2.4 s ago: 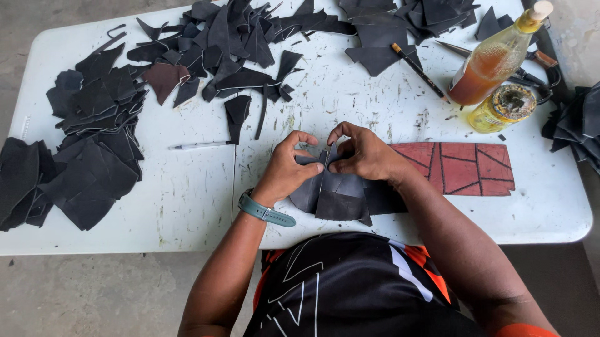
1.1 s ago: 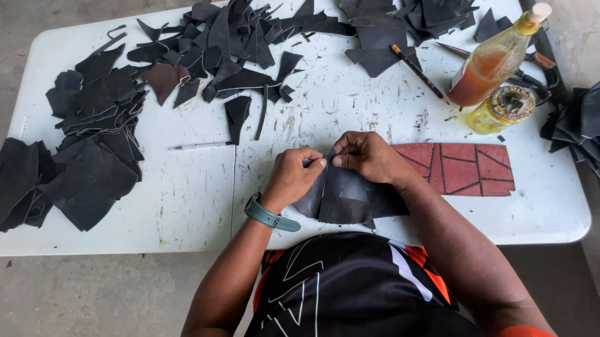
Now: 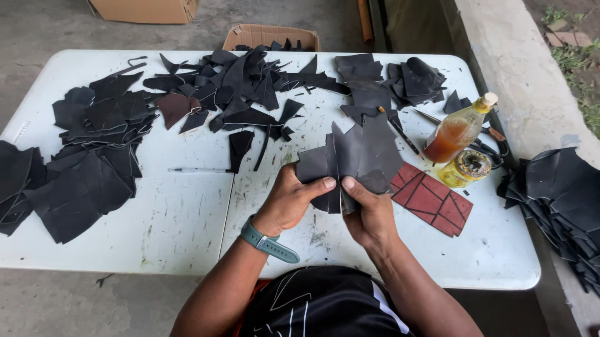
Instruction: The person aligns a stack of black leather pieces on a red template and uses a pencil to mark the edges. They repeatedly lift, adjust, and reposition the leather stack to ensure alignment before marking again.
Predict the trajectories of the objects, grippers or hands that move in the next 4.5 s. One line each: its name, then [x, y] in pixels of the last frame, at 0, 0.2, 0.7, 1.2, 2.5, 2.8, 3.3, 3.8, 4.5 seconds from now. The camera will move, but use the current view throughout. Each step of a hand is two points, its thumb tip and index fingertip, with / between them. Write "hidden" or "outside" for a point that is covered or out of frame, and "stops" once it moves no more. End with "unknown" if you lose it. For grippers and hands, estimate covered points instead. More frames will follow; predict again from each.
black leather patchwork piece: [351, 159] [354, 164] [357, 149] [363, 148] [372, 161] [373, 162] [377, 161] stops
left hand: [333, 180]/[339, 166] [326, 180]/[325, 173] [340, 167]/[334, 150] [340, 166]/[336, 151] [346, 196]/[338, 144] [346, 195]/[338, 145] [346, 193]/[337, 145] [345, 194]/[336, 146] [346, 189]/[340, 149]
right hand: [357, 179]/[354, 168] [350, 177]/[354, 176] [360, 168]/[358, 164] [354, 171]/[357, 159] [366, 195]/[363, 186] [364, 195]/[365, 179] [364, 196]/[366, 177] [361, 197]/[364, 184] [359, 195]/[365, 185]

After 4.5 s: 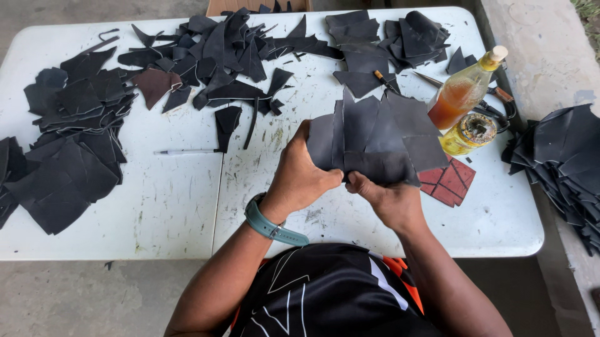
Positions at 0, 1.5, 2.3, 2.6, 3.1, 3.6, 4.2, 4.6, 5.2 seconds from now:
black leather patchwork piece: [373, 138] [336, 187] [341, 186] [334, 186] [333, 175] [313, 166] [331, 143] [330, 133] [340, 127]
red template with black lines: [442, 178] [442, 178] [442, 178] [442, 178] [411, 163] [443, 156] [326, 166] [337, 154] [373, 153]
black pencil with orange eraser: [389, 85] [389, 85] [389, 85] [389, 85] [389, 85] [389, 85] [389, 85] [431, 94] [434, 104]
left hand: [338, 172]/[330, 128] [306, 187]/[302, 159] [305, 186]/[300, 160] [305, 186]/[300, 159] [295, 182]/[282, 158] [272, 157]/[280, 151] [288, 171]/[287, 147] [280, 164]/[276, 143] [291, 154]/[291, 129]
right hand: [352, 177]/[358, 166] [328, 160]/[323, 156] [320, 162]/[317, 162] [321, 159]/[321, 160] [373, 166]/[381, 138] [433, 197]/[448, 153] [377, 122]/[389, 94] [396, 121]/[396, 111] [417, 105]/[364, 123]

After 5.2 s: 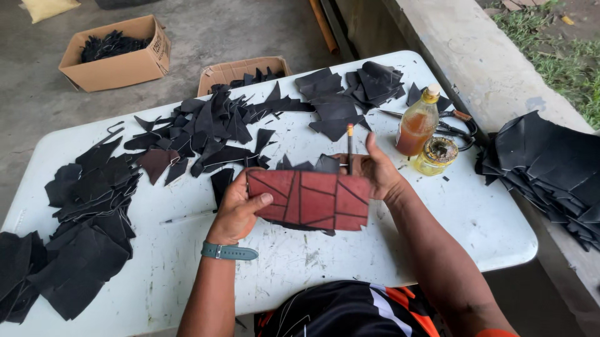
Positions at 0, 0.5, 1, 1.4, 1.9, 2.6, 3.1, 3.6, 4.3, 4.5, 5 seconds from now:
black leather patchwork piece: [309, 166] [300, 210] [300, 209] [299, 204] [306, 203] [307, 146] [306, 148] [307, 144] [305, 204] [303, 151] [306, 152]
red template with black lines: [308, 198] [295, 182] [300, 179] [297, 174] [306, 174] [311, 174] [308, 176] [305, 173] [304, 175] [300, 175] [307, 168]
black pencil with orange eraser: [350, 150] [355, 152] [354, 148] [360, 142] [367, 142] [370, 144] [371, 149] [375, 142] [369, 140] [370, 152] [372, 151]
left hand: [268, 198]/[264, 176] [264, 193]/[256, 174] [258, 186]/[260, 165] [262, 182]/[259, 163] [265, 190]/[266, 174] [267, 186]/[265, 173] [264, 184]/[264, 170] [261, 182]/[263, 168] [261, 184]/[264, 172] [259, 184]/[258, 172] [257, 180]/[255, 166]
right hand: [374, 135]/[333, 157] [336, 167]/[345, 167] [344, 166]/[346, 157] [343, 174]/[338, 156] [347, 171]/[342, 150] [352, 165]/[346, 150] [351, 166]/[348, 154] [347, 167]/[345, 153] [346, 160]/[342, 155] stops

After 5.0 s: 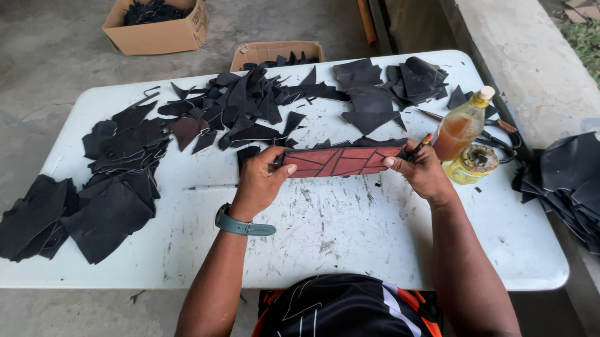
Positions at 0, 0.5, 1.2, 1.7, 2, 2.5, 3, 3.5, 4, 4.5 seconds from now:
black leather patchwork piece: [345, 145] [333, 194] [332, 140] [328, 138] [334, 141] [354, 143] [343, 208] [341, 213] [335, 214] [322, 175]
red template with black lines: [343, 161] [326, 167] [327, 162] [324, 166] [331, 166] [352, 169] [345, 183] [336, 190] [326, 192] [280, 198]
black pencil with orange eraser: [417, 150] [416, 139] [414, 149] [416, 148] [418, 151] [416, 143] [382, 161] [396, 163] [392, 163] [311, 158]
left hand: [294, 166]/[293, 152] [296, 168]/[297, 152] [292, 165]/[292, 149] [295, 169]/[295, 151] [295, 171]/[294, 151] [292, 175]/[282, 146] [301, 192]/[294, 168] [303, 196]/[295, 177] [318, 195]/[334, 184] [352, 210]/[353, 187]
right hand: [385, 160]/[384, 154] [385, 157]/[381, 150] [383, 160]/[390, 160] [384, 159]/[383, 152] [383, 162]/[383, 155] [380, 166]/[382, 160] [375, 186]/[391, 170] [378, 190]/[390, 175] [378, 190]/[390, 170] [290, 178]/[292, 174]

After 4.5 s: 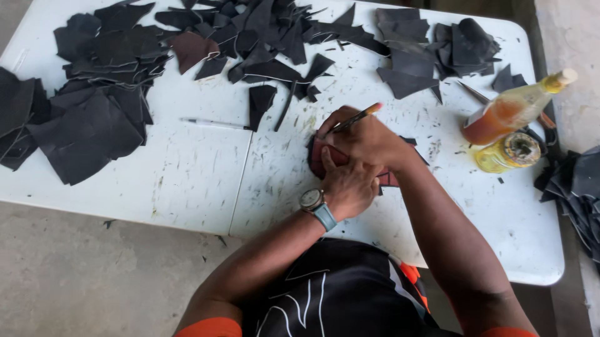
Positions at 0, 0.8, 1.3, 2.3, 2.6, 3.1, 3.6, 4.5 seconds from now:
black pencil with orange eraser: [352, 120] [319, 107] [314, 122] [316, 117] [318, 115] [336, 102] [346, 97] [369, 99]
left hand: [375, 184]/[381, 161] [379, 184]/[369, 181] [381, 187]/[366, 191] [387, 184]/[370, 184] [384, 188]/[375, 179] [386, 189]/[388, 155] stops
right hand: [324, 138]/[325, 133] [310, 132]/[323, 127] [307, 154]/[325, 146] [314, 136]/[325, 130] [314, 140]/[322, 134] [326, 123]/[330, 123] [331, 122]/[335, 122] [355, 127]/[359, 128]

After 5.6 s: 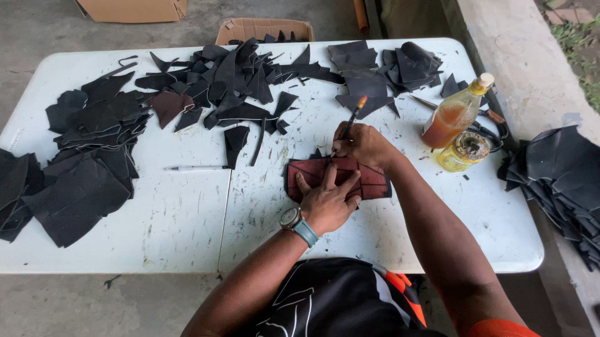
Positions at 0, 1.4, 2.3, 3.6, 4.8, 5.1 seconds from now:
black pencil with orange eraser: [351, 122] [399, 122] [410, 142] [408, 145] [418, 170] [416, 168]
left hand: [359, 200]/[356, 171] [371, 193]/[373, 171] stops
right hand: [335, 148]/[334, 147] [377, 147]/[380, 145] [393, 155]/[394, 154] [392, 157]/[395, 155] [395, 189]/[400, 184] [394, 188]/[399, 184]

